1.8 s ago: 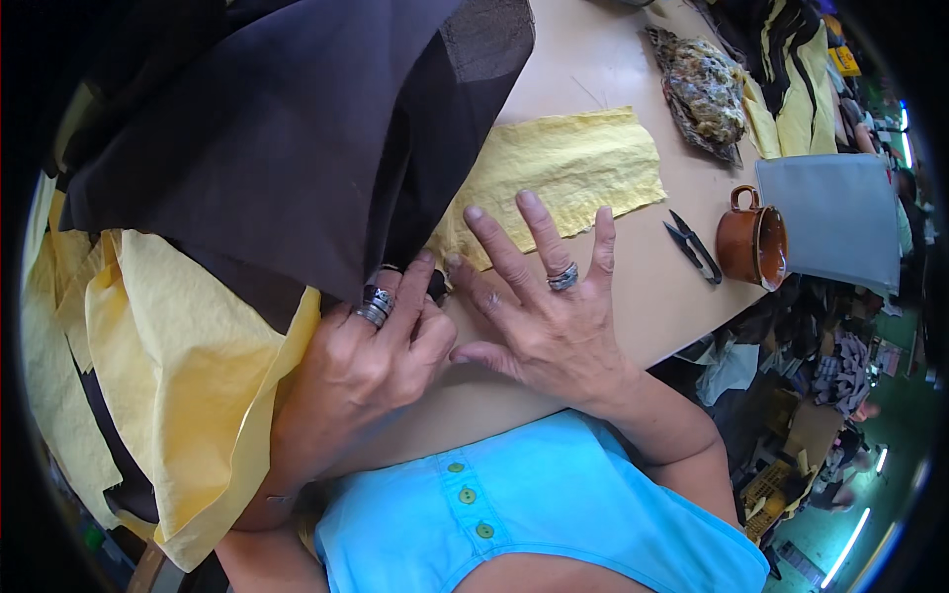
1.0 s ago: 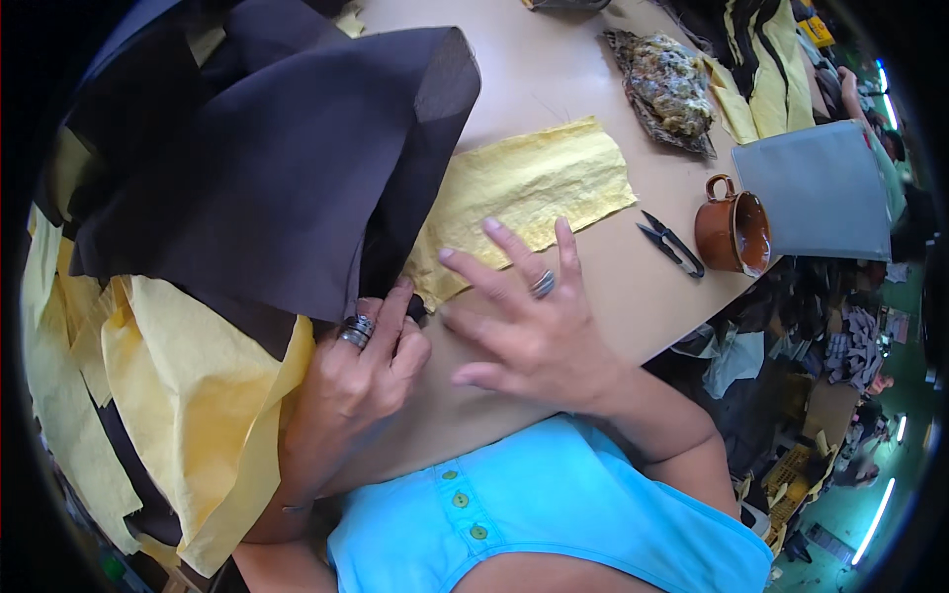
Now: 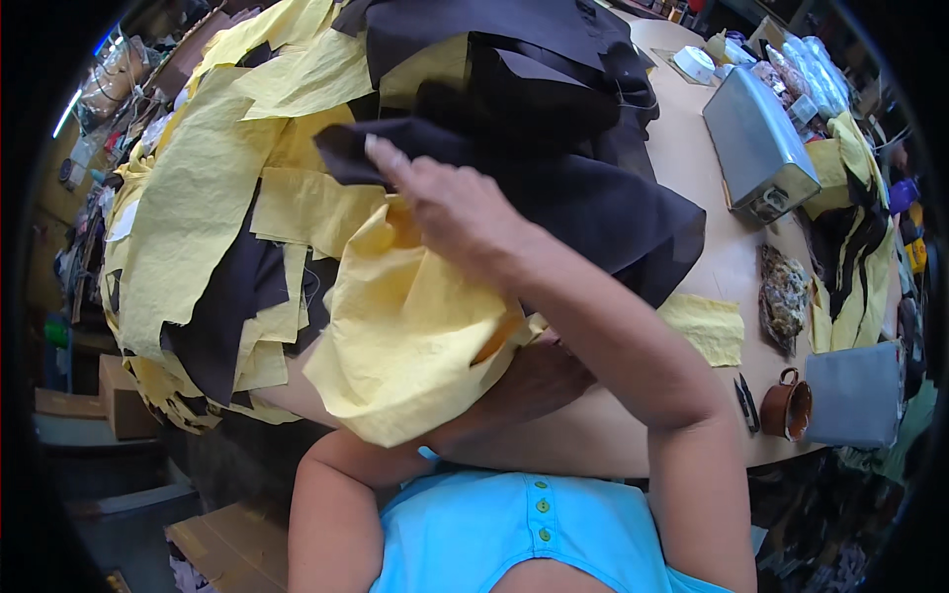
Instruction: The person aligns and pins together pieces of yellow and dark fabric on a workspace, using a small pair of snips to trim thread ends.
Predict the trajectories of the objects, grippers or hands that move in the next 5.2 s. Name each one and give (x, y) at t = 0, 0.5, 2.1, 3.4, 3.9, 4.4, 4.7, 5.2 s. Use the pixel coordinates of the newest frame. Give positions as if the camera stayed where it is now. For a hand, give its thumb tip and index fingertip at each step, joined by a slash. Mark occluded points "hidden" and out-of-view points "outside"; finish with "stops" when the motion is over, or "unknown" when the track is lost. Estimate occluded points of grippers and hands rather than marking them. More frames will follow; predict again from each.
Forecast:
dark garment piece with yellow lining and pocket strips: (497, 259) (643, 195) (596, 220) (641, 244) (642, 245) (636, 205) (630, 203) (630, 202)
left hand: (585, 373)/(604, 353) (491, 181)/(557, 120) unknown
right hand: (433, 201)/(388, 143) (783, 239)/(834, 191) (669, 382)/(715, 323) (629, 417)/(649, 379) (629, 415)/(648, 377) (612, 426)/(621, 376) (602, 444)/(607, 393) (777, 438)/(803, 414)

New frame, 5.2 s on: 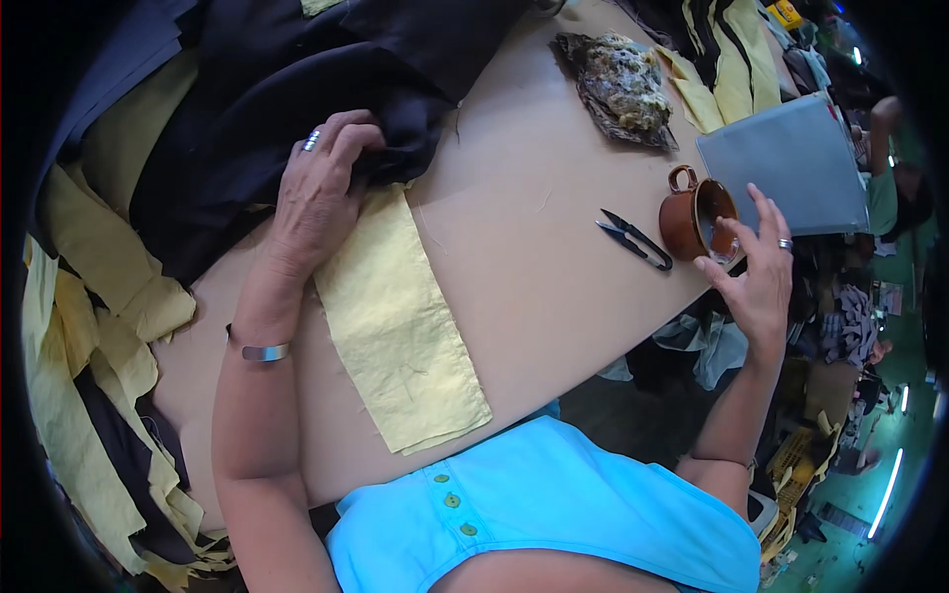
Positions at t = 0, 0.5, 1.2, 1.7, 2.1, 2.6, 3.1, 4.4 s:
dark garment piece with yellow lining and pocket strips: (319, 111) (308, 123) (304, 130) (300, 131) (297, 138) (289, 143) (297, 134) (285, 156)
left hand: (354, 173)/(372, 148) (406, 195)/(372, 166) (371, 180)/(387, 153) (365, 179)/(385, 152) (372, 177)/(385, 150) (380, 171)/(387, 148) (368, 176)/(383, 148) (367, 169)/(384, 145)
right hand: (704, 265)/(726, 223) (713, 282)/(736, 257) (451, 207)/(413, 196) (445, 217)/(408, 208) (455, 243)/(410, 238) (485, 301)/(439, 303) (552, 324)/(513, 315) (511, 418)/(468, 359)

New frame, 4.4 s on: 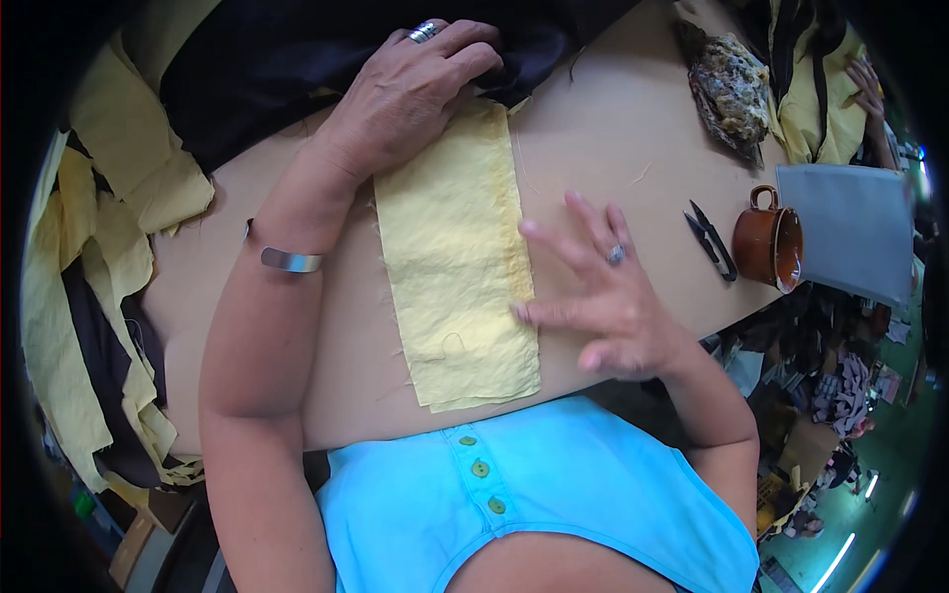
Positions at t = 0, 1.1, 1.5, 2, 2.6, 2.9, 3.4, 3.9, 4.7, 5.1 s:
dark garment piece with yellow lining and pocket strips: (371, 44) outside outside outside hidden outside outside outside outside outside
left hand: (462, 83)/(491, 62) (458, 93)/(485, 66) (455, 101)/(479, 76) (465, 113)/(514, 96) unknown
right hand: (571, 394)/(524, 317) (554, 218)/(536, 147) unknown

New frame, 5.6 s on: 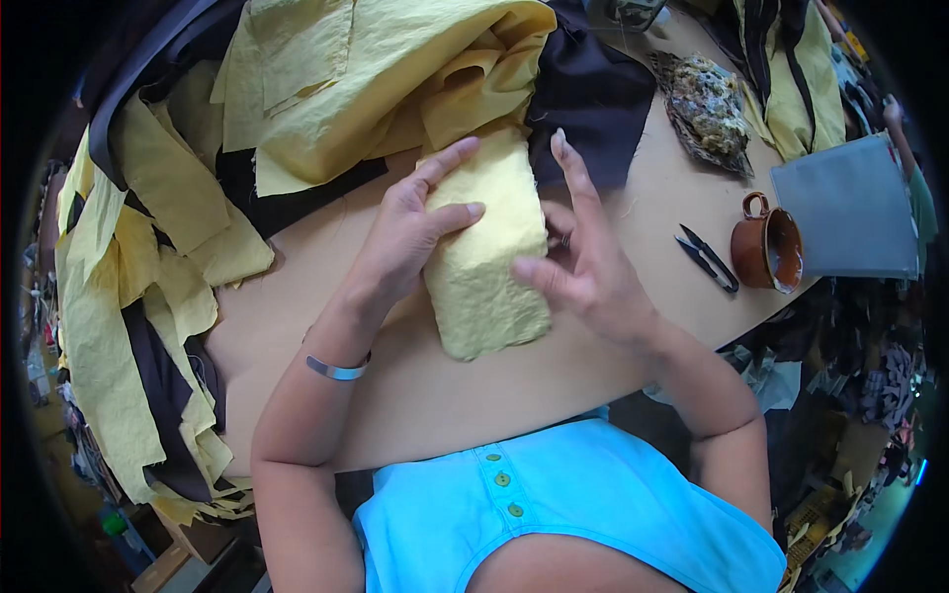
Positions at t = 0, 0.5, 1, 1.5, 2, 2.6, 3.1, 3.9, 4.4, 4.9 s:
dark garment piece with yellow lining and pocket strips: (437, 96) (429, 100) (449, 97) (442, 100) (434, 99) (420, 99) (419, 104) (419, 107) (412, 109) (411, 115)
left hand: (483, 209)/(465, 146) (437, 239)/(440, 204) (491, 206)/(497, 168) (494, 200)/(499, 158) (505, 200)/(508, 177) (508, 194)/(510, 109) (509, 206)/(505, 110) (480, 169)/(511, 114) (487, 172)/(527, 110) (479, 169)/(525, 105)
right hand: (518, 257)/(550, 143) (541, 129)/(550, 67) (708, 213)/(714, 154) (767, 304)/(786, 273) (584, 222)/(578, 133) (560, 192)/(535, 171) (549, 170)/(526, 151) (557, 210)/(521, 202) (557, 239)/(522, 227) (566, 325)/(527, 308)

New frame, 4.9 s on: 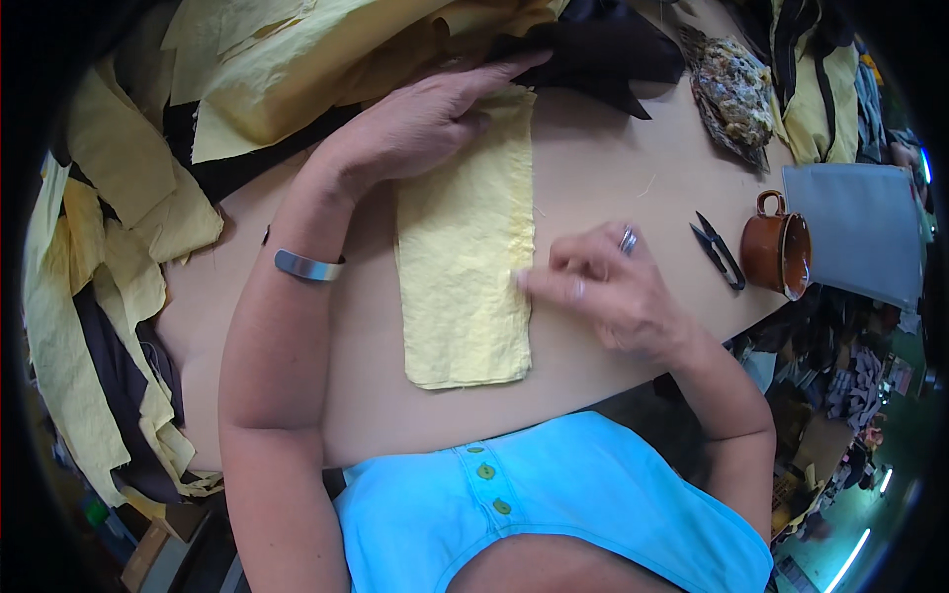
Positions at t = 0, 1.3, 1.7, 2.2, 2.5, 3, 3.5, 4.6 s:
dark garment piece with yellow lining and pocket strips: (400, 52) (399, 43) (390, 46) (392, 52) (397, 36) (400, 33) outside hidden
left hand: (476, 121)/(542, 55) (476, 125)/(537, 55) (478, 118)/(546, 53) (473, 116)/(544, 48) (477, 125)/(535, 45) (480, 125)/(536, 40) (489, 98)/(546, 58) unknown
right hand: (565, 313)/(523, 291) (769, 312)/(793, 281) (581, 355)/(525, 259) (573, 434)/(532, 352) (539, 210)/(546, 142) (522, 196)/(529, 133) (759, 218)/(701, 110) (736, 220)/(680, 125)

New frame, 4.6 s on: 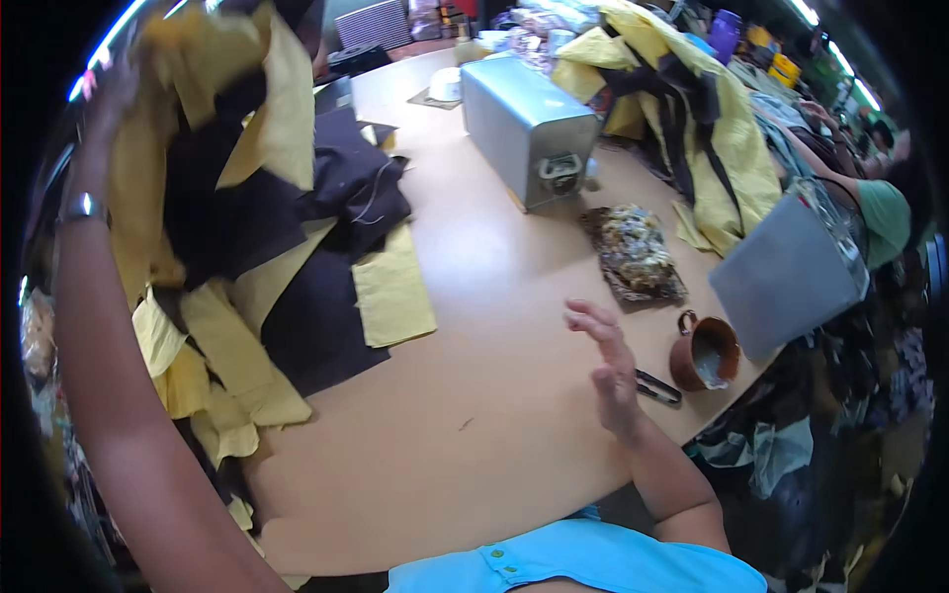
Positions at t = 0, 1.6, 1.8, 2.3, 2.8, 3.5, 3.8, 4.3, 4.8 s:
dark garment piece with yellow lining and pocket strips: (215, 119) (266, 178) stops
yellow-lined dark garment piece: (682, 119) (707, 132) (692, 133) (366, 390) (369, 417) (375, 386) stops
mottled crusty lump of glue scraps: (636, 255) (636, 255) (636, 255) (636, 255) (636, 255) (636, 255) (636, 247) (651, 234) (748, 157)
right hand: (600, 370)/(569, 318) (755, 89)/(762, 53) (669, 0)/outside (421, 489)/(357, 436) (517, 383)/(499, 323) (578, 300)/(560, 241) (632, 250)/(650, 179) (646, 243)/(666, 168) (754, 158)/(789, 87)

